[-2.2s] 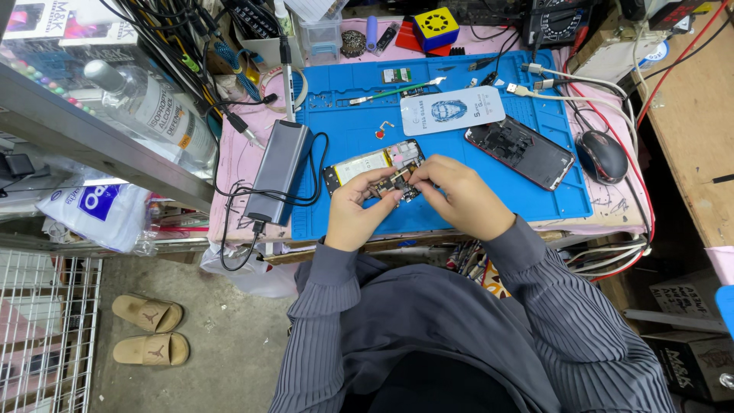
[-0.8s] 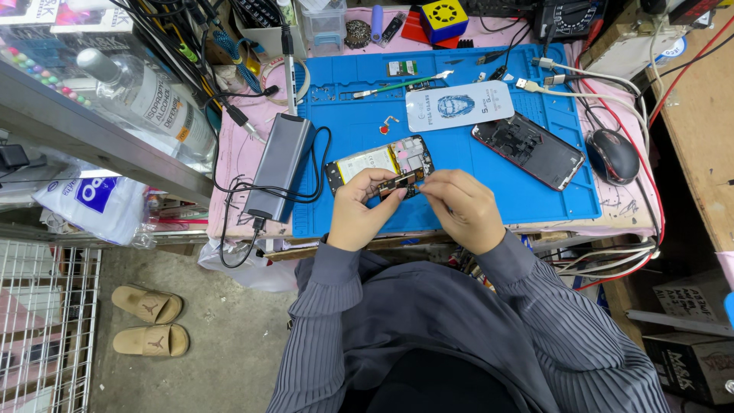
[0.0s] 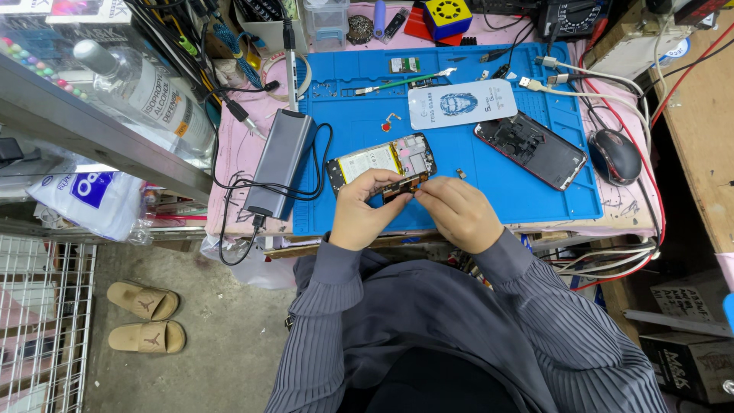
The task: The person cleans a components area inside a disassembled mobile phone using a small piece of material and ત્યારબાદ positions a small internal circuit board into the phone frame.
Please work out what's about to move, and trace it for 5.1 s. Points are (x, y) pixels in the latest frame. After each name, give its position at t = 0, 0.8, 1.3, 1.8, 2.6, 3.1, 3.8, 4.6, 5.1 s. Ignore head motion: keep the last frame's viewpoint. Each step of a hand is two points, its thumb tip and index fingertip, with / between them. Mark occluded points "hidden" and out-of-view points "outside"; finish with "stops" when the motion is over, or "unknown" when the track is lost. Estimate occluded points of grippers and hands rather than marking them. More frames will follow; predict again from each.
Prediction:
small phone circuit board: (403, 186) (404, 187) (404, 188) (404, 187) (401, 189) (400, 186) (397, 184) (391, 184) (387, 180)
left hand: (408, 198)/(402, 178) (408, 197)/(403, 181) (409, 197)/(403, 182) (408, 196)/(403, 183) (405, 198)/(400, 186) (403, 197)/(396, 184) (400, 193)/(394, 179) (398, 189)/(389, 170) (396, 189)/(387, 168)
right hand: (428, 206)/(420, 192) (427, 202)/(420, 190) (424, 196)/(422, 190) (420, 196)/(422, 189) (417, 195)/(432, 161) (412, 196)/(424, 156) (409, 192)/(427, 154) (412, 193)/(419, 157) (439, 177)/(445, 153)

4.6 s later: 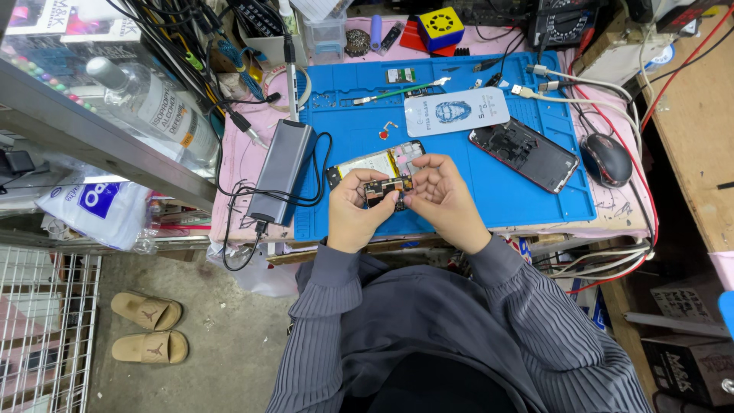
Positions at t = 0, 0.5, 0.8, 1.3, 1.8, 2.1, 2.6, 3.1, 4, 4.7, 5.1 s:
tiny phone camera module: (455, 178) (455, 178) (455, 178) (459, 179) (408, 188) (408, 186) (410, 187) (407, 191) (410, 191) (408, 196) (405, 197)
left hand: (394, 195)/(385, 177) (392, 195)/(383, 175) (387, 186)/(370, 162) (390, 193)/(375, 170) (393, 193)/(383, 169) (394, 193)/(388, 169) (398, 196)/(391, 171) (398, 195)/(389, 173) (393, 191)/(385, 171) (401, 199)/(379, 163) (399, 195)/(372, 170)
right hand: (408, 199)/(414, 164) (434, 183)/(439, 160) (474, 177)/(476, 170) (462, 184)/(462, 177) (417, 196)/(412, 185) (415, 198)/(411, 186) (416, 197)/(413, 187) (412, 200)/(411, 187) (415, 197)/(422, 185) (413, 199)/(421, 186) (409, 201)/(417, 187)

